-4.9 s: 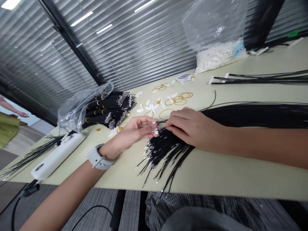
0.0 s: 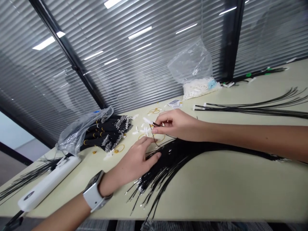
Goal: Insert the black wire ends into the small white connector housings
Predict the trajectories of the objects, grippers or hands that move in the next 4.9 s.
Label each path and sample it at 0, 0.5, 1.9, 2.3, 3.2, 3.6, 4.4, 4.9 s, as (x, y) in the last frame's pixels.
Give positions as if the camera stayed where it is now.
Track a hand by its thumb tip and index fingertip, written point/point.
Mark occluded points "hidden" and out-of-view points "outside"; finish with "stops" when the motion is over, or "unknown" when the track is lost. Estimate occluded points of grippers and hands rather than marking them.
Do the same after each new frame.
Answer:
white connector housing with black wires: (149, 122) (140, 106) (151, 98) (147, 127) (150, 142) (146, 145) (148, 148) (149, 150)
left hand: (160, 153)/(159, 142) (199, 151)/(186, 135) (199, 155)/(184, 142) (163, 158)/(163, 155) (154, 145)/(153, 142) (150, 149)/(149, 145) (151, 152)/(151, 149) (152, 155)/(152, 150)
right hand: (153, 129)/(162, 132) (143, 114)/(146, 120) (155, 102)/(165, 101) (159, 125)/(157, 127) (159, 162)/(156, 162) (162, 154)/(163, 159) (164, 146)/(165, 148) (164, 149)/(164, 151)

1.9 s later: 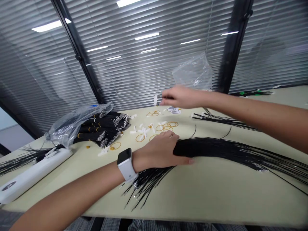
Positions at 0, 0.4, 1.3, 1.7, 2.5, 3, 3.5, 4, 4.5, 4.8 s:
white connector housing with black wires: (155, 100) (147, 127) (148, 142) (144, 145) (146, 148) (147, 150) (147, 150) (147, 150) (149, 153) (149, 153)
left hand: (196, 159)/(181, 146) (163, 158)/(161, 156) (152, 145)/(152, 143) (148, 149)/(147, 145) (149, 152)/(149, 149) (150, 155)/(150, 151) (150, 155)/(151, 150) (151, 156)/(151, 152) stops
right hand: (159, 105)/(169, 105) (159, 127)/(156, 129) (156, 162)/(152, 163) (160, 155)/(159, 160) (162, 148)/(163, 150) (162, 150)/(162, 152) (161, 150)/(161, 152) (162, 149)/(161, 151) (161, 151)/(161, 154) (160, 151)/(160, 153)

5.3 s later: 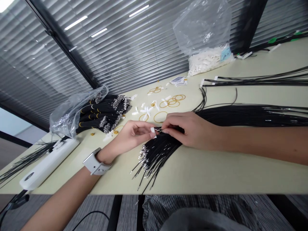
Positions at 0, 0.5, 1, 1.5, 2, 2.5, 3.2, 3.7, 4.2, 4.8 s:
white connector housing with black wires: (153, 131) (153, 131) (153, 131) (154, 131) (154, 132) (155, 131) (154, 129) (156, 132) (153, 125) (149, 122)
left hand: (156, 137)/(158, 131) (158, 136)/(160, 133) (157, 136)/(159, 133) (157, 135)/(161, 132) (158, 136)/(160, 132) (159, 135)/(162, 130) (157, 133)/(159, 127) (160, 137)/(163, 131) (157, 131)/(158, 123) (152, 125)/(152, 119)
right hand: (166, 129)/(166, 133) (166, 127)/(165, 130) (167, 128)/(167, 130) (168, 129)/(167, 131) (165, 128)/(163, 130) (162, 128)/(163, 130) (166, 126)/(164, 129) (166, 128)/(161, 131) (165, 148)/(167, 151) (161, 134)/(162, 137)

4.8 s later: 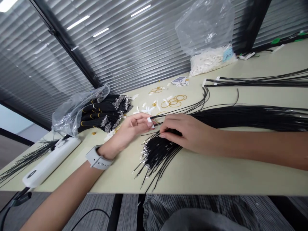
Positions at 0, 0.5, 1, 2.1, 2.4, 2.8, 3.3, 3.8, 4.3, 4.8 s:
black wire with metal tip: (157, 133) (162, 123) (162, 122) (161, 128) (161, 129) (161, 129) (161, 130) (161, 128) (161, 129) (160, 131)
left hand: (153, 124)/(153, 119) (152, 123)/(153, 118) (151, 123)/(152, 118) (155, 130)/(155, 123) (155, 129)/(155, 123) (155, 129)/(155, 123) (156, 130)/(155, 124) (155, 129)/(157, 123) (155, 128)/(154, 122) (159, 130)/(156, 126)
right hand: (162, 134)/(163, 137) (170, 122)/(170, 125) (172, 123)/(171, 125) (169, 127)/(170, 130) (169, 127)/(170, 130) (168, 129)/(170, 133) (169, 131)/(169, 133) (168, 129)/(169, 131) (167, 130)/(169, 132) (165, 131)/(167, 133)

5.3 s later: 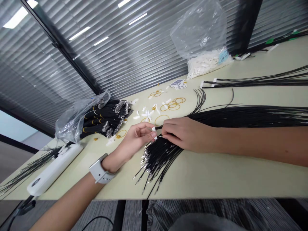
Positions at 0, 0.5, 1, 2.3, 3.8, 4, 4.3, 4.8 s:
white connector housing with black wires: (154, 132) (154, 129) (155, 130) (144, 120) hidden hidden hidden (199, 87)
left hand: (159, 133)/(157, 130) (157, 130)/(155, 125) (158, 131)/(156, 126) (149, 120)/(148, 118) (207, 135)/(198, 116) (212, 136)/(194, 114) (155, 113)/(151, 113) (143, 112)/(145, 119)
right hand: (164, 135)/(167, 137) (168, 131)/(165, 134) (165, 135)/(165, 137) (152, 148)/(153, 144) unknown

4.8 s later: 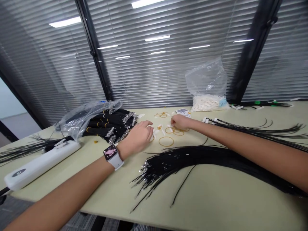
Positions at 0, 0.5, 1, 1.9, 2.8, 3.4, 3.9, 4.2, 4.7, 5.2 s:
small white connector housing: (172, 127) (168, 134) (159, 138) (158, 139) (157, 140) (160, 140) stops
black wire with metal tip: hidden hidden hidden (166, 148) (170, 139) stops
left hand: (154, 129)/(152, 135) (173, 140)/(171, 138) (165, 143)/(163, 141) (163, 144)/(161, 142) (161, 145)/(160, 142) (164, 145)/(161, 142) (166, 148)/(164, 145) (165, 147)/(163, 142) stops
right hand: (170, 126)/(173, 125) (167, 136)/(168, 133) (170, 170)/(168, 171) (170, 149)/(171, 153) (175, 141)/(176, 145) (173, 141)/(174, 145) (175, 141)/(177, 146) (175, 140)/(176, 145) (176, 141)/(176, 147) (175, 141)/(177, 148)

